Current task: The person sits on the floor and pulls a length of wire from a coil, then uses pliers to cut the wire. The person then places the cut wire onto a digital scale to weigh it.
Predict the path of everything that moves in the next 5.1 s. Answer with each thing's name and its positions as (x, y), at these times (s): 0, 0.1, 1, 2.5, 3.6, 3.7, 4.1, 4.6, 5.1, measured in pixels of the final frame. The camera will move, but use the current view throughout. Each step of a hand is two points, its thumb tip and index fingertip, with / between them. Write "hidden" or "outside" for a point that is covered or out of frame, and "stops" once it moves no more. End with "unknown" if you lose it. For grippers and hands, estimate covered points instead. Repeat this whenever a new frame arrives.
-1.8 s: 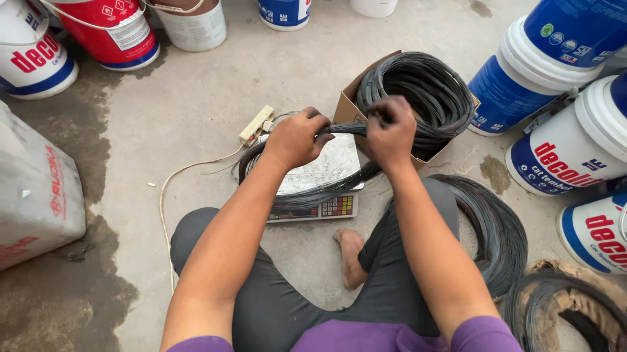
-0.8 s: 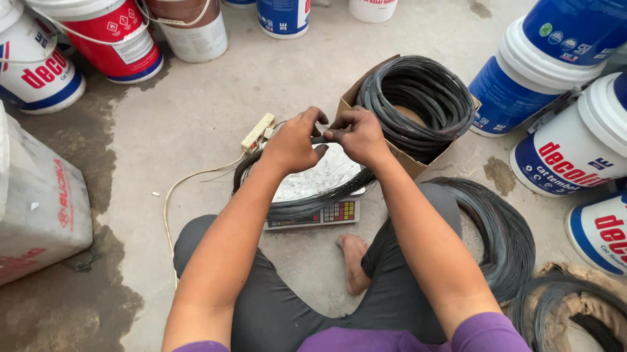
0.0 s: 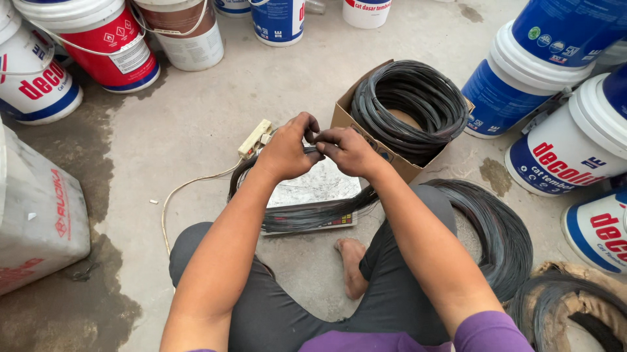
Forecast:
small coil of black wire: (306, 186) (304, 186) (311, 153) (319, 160) (313, 165) (316, 166) (309, 167) (313, 162) (314, 157)
left hand: (320, 152)/(315, 133) (319, 153)/(317, 135) (282, 137)/(271, 102) (309, 148)/(299, 148) (328, 164)/(313, 158) (335, 169)/(323, 163) (330, 167)/(329, 160) (349, 130)/(350, 125) (335, 163)/(342, 162)
right hand: (319, 145)/(313, 146) (318, 147)/(309, 144) (365, 132)/(370, 127) (349, 159)/(350, 113) (341, 157)/(346, 148) (339, 160)/(344, 152) (338, 162)/(341, 152) (338, 161)/(334, 150) (333, 149)/(333, 143)

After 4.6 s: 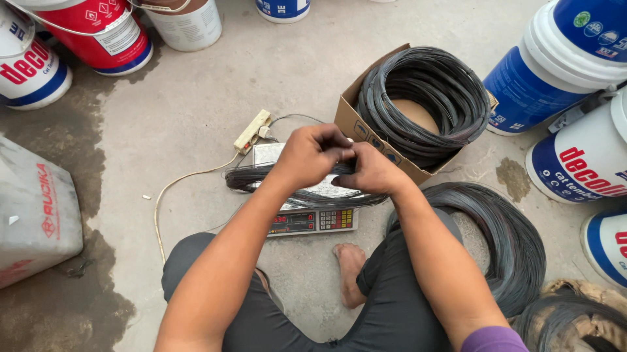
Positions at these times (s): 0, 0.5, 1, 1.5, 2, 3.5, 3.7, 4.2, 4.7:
small coil of black wire: (307, 185) (308, 179) (297, 185) (292, 186) (294, 188) (296, 186) (296, 185) (284, 178) (298, 172)
left hand: (350, 152)/(351, 146) (332, 190)/(340, 189) (328, 167)/(325, 157) (314, 167)/(313, 159) (316, 171)/(316, 162) (318, 171)/(313, 160) (317, 168)/(313, 157) (292, 163)/(284, 150) (260, 162)/(253, 152)
right hand: (337, 183)/(333, 170) (331, 168)/(332, 160) (327, 174)/(324, 144) (319, 170)/(316, 154) (322, 176)/(321, 157) (329, 157)/(327, 155) (326, 172)/(328, 158) (349, 162)/(367, 112) (347, 187)/(353, 121)

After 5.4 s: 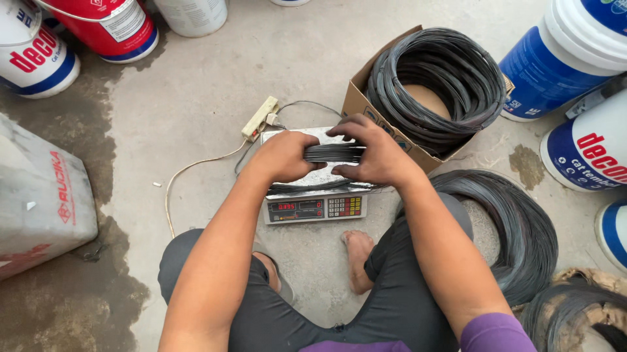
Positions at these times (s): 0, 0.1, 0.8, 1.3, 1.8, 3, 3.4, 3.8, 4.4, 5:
small coil of black wire: (318, 168) (320, 166) (308, 157) (305, 153) (306, 156) (315, 160) (313, 169) (309, 171) (300, 175) (301, 170)
left hand: (324, 166)/(318, 157) (320, 165)/(314, 158) (305, 149)/(299, 142) (295, 139)/(283, 135) (297, 144)/(284, 142) (301, 154)/(289, 152) (306, 163)/(296, 159) (301, 163)/(293, 158) (319, 169)/(306, 130) (333, 162)/(317, 141)
right hand: (335, 170)/(330, 134) (349, 161)/(349, 113) (330, 166)/(333, 157) (353, 193)/(342, 196) (395, 123)/(386, 114) (370, 168)/(384, 105) (358, 164)/(365, 139) (344, 161)/(348, 149) (318, 167)/(325, 145) (337, 179)/(346, 151)

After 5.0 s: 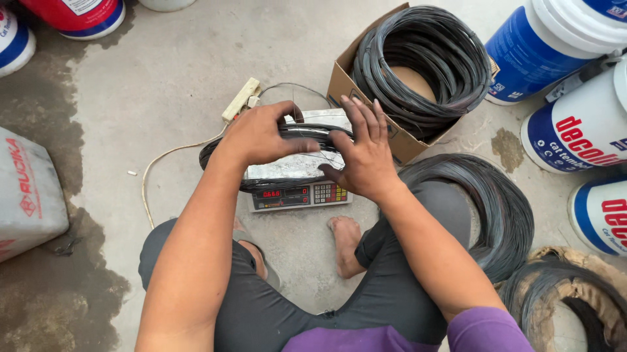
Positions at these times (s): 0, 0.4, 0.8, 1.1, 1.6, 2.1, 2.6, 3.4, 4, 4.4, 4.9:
small coil of black wire: (284, 156) (279, 156) (291, 152) (301, 148) (284, 150) (285, 128) (309, 140) (299, 134) (290, 137) stops
left hand: (318, 147)/(301, 125) (290, 147)/(283, 134) (282, 143)/(277, 131) (280, 127)/(269, 101) (332, 108)/(328, 115) (317, 140)/(304, 131) (297, 128)/(291, 110) (290, 121)/(290, 102) (275, 131)/(273, 113) (281, 121)/(277, 112) (284, 124)/(283, 115)
right hand: (322, 165)/(332, 135) (341, 165)/(354, 97) (337, 156)/(331, 116) (332, 145)/(341, 142) (313, 145)/(320, 132) (330, 127)/(337, 121) (343, 136)/(353, 124) (337, 117)/(341, 103) (331, 130)/(330, 103) (321, 115)/(336, 93) (317, 106)/(327, 94)

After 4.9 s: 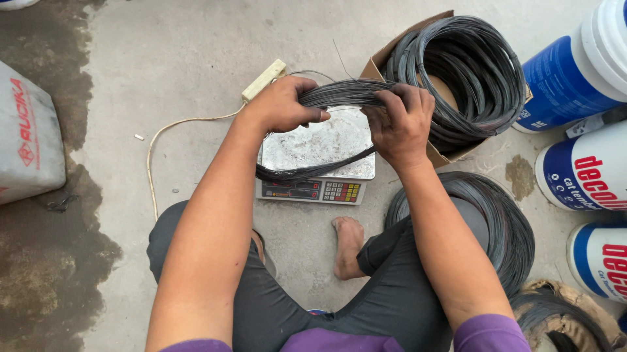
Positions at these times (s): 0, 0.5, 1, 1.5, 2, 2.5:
left hand: (325, 119)/(324, 108) (328, 118)/(327, 113) (333, 123)/(330, 114) (336, 120)/(333, 112) (339, 128)/(333, 112) (346, 119)/(330, 118)
right hand: (362, 105)/(377, 95) (368, 111)/(371, 116) (368, 108)/(360, 115) (373, 110)/(368, 111) (384, 120)/(381, 111) (441, 91)/(444, 81)

